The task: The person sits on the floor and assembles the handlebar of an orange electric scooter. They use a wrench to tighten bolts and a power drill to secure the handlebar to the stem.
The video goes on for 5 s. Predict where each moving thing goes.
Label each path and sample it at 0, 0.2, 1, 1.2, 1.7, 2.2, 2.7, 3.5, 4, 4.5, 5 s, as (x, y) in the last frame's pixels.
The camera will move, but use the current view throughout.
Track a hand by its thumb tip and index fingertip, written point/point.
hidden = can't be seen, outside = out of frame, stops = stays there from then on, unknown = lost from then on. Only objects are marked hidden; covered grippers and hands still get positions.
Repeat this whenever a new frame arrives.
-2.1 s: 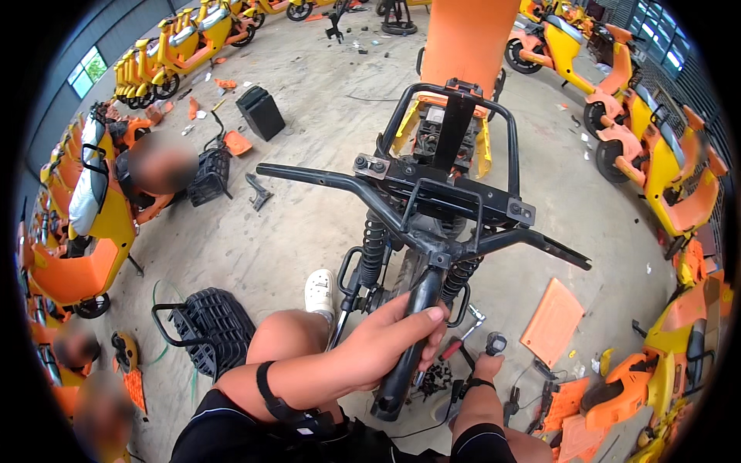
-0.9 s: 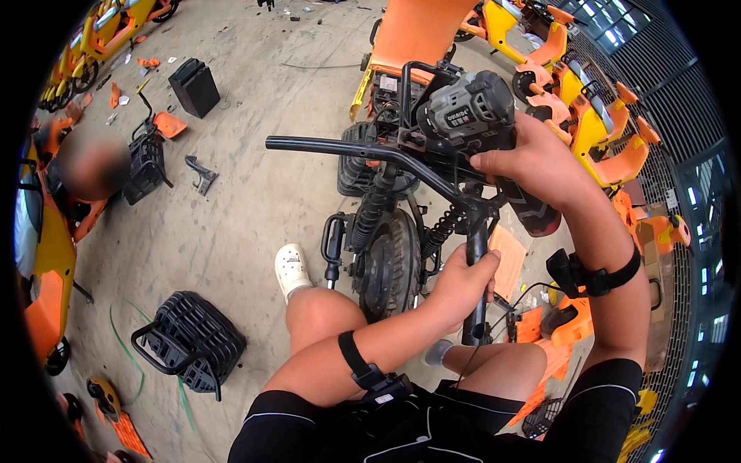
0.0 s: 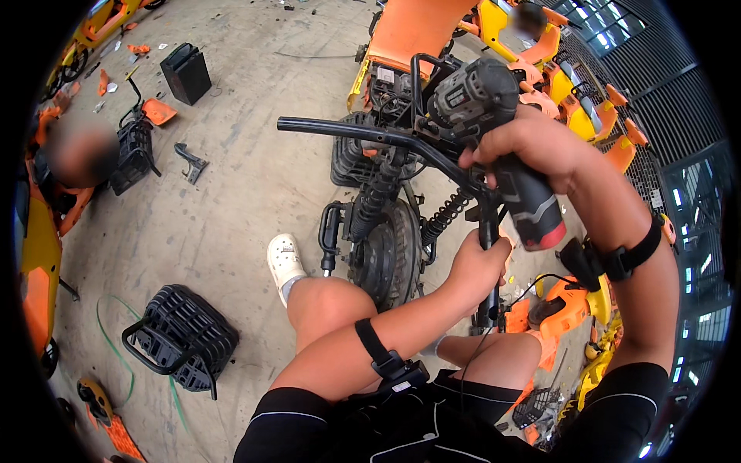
gray and black cordless power drill: (489, 116) (494, 113) (491, 107) (490, 107) (483, 91) (480, 90) (472, 75) (476, 80) (483, 90) (467, 81) (463, 78)
right hand: (481, 153)/(471, 149) (494, 145)/(484, 145) (504, 150)/(489, 140) (511, 154)/(491, 142) (515, 129)/(498, 121) (514, 131)/(487, 118) (487, 106)/(503, 62) (499, 110)/(499, 42) (499, 119)/(506, 49) (490, 97)/(465, 32) (494, 110)/(486, 39)

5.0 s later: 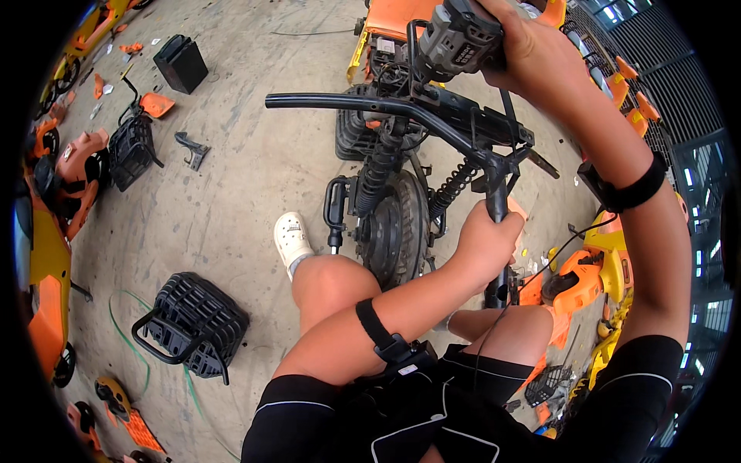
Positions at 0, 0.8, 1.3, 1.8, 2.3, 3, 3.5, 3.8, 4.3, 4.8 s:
gray and black cordless power drill: (463, 41) (468, 45) (468, 46) (468, 46) (474, 49) (468, 48) (490, 55) (508, 45) (593, 126) (603, 156)
right hand: (500, 74)/outside (499, 76)/(492, 3) (498, 75)/(493, 3) (498, 75)/(489, 7) (496, 79)/(490, 7) (497, 84)/(500, 10) (498, 87)/(513, 12) (505, 80)/(530, 4) (571, 135)/(608, 110) (586, 153)/(600, 152)

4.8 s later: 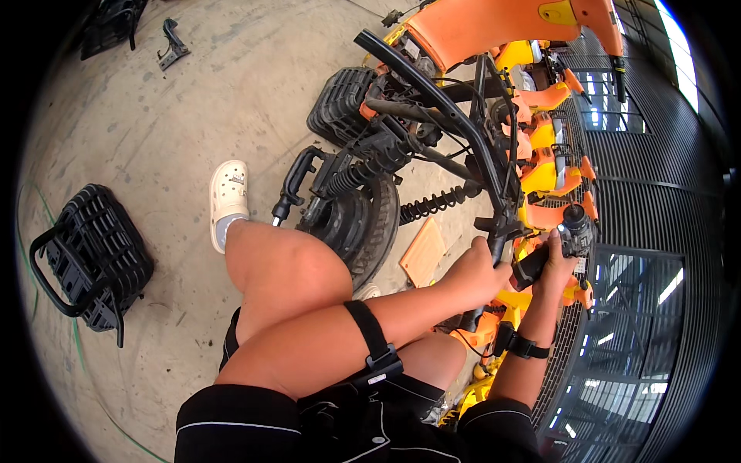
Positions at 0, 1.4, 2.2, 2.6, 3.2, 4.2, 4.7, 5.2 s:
gray and black cordless power drill: (567, 237) (567, 163) (565, 154) (568, 145) (565, 144) (562, 142) (555, 139) (579, 166)
left hand: (509, 265)/(485, 261) (512, 276)/(490, 263) (511, 276)/(490, 263) (511, 277)/(490, 263) (512, 275)/(489, 261) (510, 274)/(490, 261) (508, 258)/(476, 257) (506, 241)/(468, 253)
right hand: (556, 230)/(564, 233) (541, 176)/(585, 157) (539, 170)/(591, 148) (562, 159)/(592, 132) (545, 165)/(586, 135) (542, 170)/(595, 133) (545, 170)/(586, 131) (564, 187)/(605, 175)

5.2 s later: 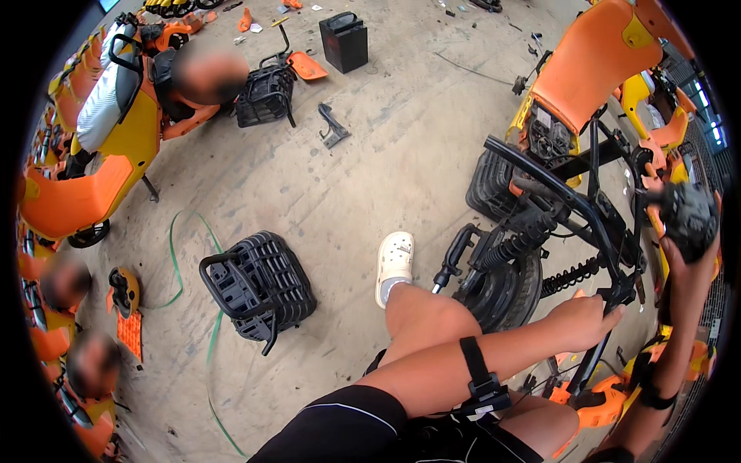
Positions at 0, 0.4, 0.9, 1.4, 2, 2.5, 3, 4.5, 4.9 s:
gray and black cordless power drill: (688, 220) (642, 368) (577, 352) (583, 361) (589, 355) (590, 351) (665, 306) (665, 308) (677, 281)
left hand: (622, 310)/(591, 324) (586, 284)/(575, 282) (551, 244)/(549, 232) (662, 276)/(655, 261) (634, 253)/(639, 249) (642, 259)/(656, 246) (563, 257)/(558, 257) (590, 267)/(585, 265) (594, 279)/(590, 278)
right hand: (677, 247)/(710, 221) (648, 362)/(645, 359) (585, 343)/(577, 343) (588, 355)/(581, 354) (591, 351)/(584, 349) (590, 350)/(589, 344) (645, 318)/(679, 313) (649, 321)/(687, 311) (665, 307)/(699, 276)

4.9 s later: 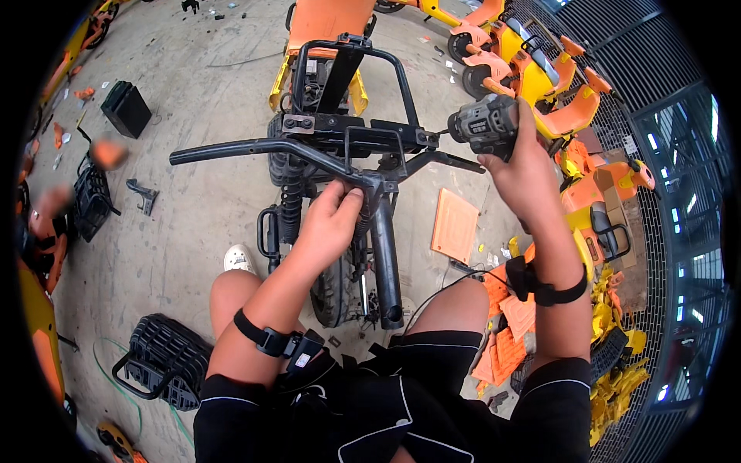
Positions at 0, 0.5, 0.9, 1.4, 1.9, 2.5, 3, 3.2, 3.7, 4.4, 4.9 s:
gray and black cordless power drill: (487, 127) (490, 130) (487, 126) (482, 114) (472, 122) (522, 186) (489, 215) stops
left hand: (359, 193)/(363, 192) (360, 191)/(365, 195) (359, 192)/(361, 198) (361, 195)/(363, 199) (402, 245)/(400, 248) (376, 230)/(362, 253) (425, 149)/(431, 137) (414, 139)/(417, 129) (415, 134)/(417, 127) (411, 133)/(427, 134) (419, 139)/(425, 132)
right hand: (489, 162)/(522, 104) (493, 164)/(524, 106) (492, 160)/(521, 98) (495, 149)/(512, 75) (487, 154)/(493, 81) (517, 179)/(520, 178) (503, 205)/(483, 204) (500, 203)/(485, 202) (502, 207)/(488, 207) stops

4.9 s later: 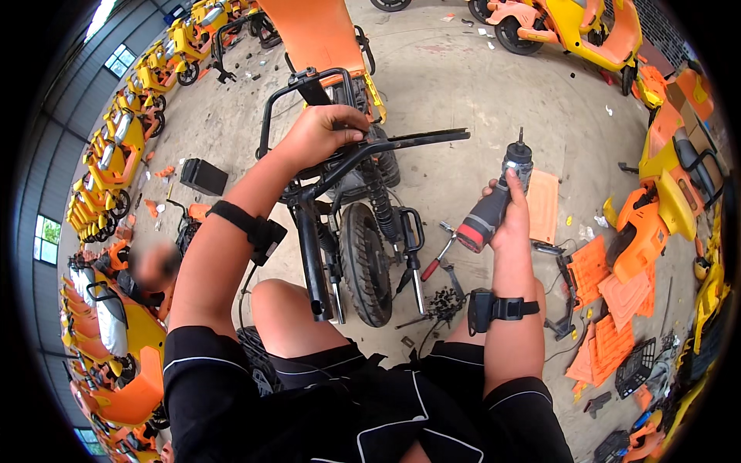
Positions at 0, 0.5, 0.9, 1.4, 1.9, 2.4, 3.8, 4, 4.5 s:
gray and black cordless power drill: (505, 188) (499, 189) (496, 191) (490, 194) (487, 194) (484, 192) (483, 148) (474, 122) (366, 100)
left hand: (359, 138)/(365, 127) (355, 137)/(366, 129) (352, 135)/(366, 128) (354, 135)/(369, 130) (354, 137)/(375, 116) (246, 205)/(251, 203) (318, 202)/(343, 196) (313, 199)/(343, 195) (312, 199)/(347, 206)
right hand: (510, 171)/(502, 179) (503, 173)/(494, 183) (498, 175)/(492, 184) (491, 179)/(487, 189) (485, 179)/(483, 189) (478, 184)/(477, 183) (458, 159)/(494, 140) (454, 145)/(508, 84) (392, 128)/(358, 44)

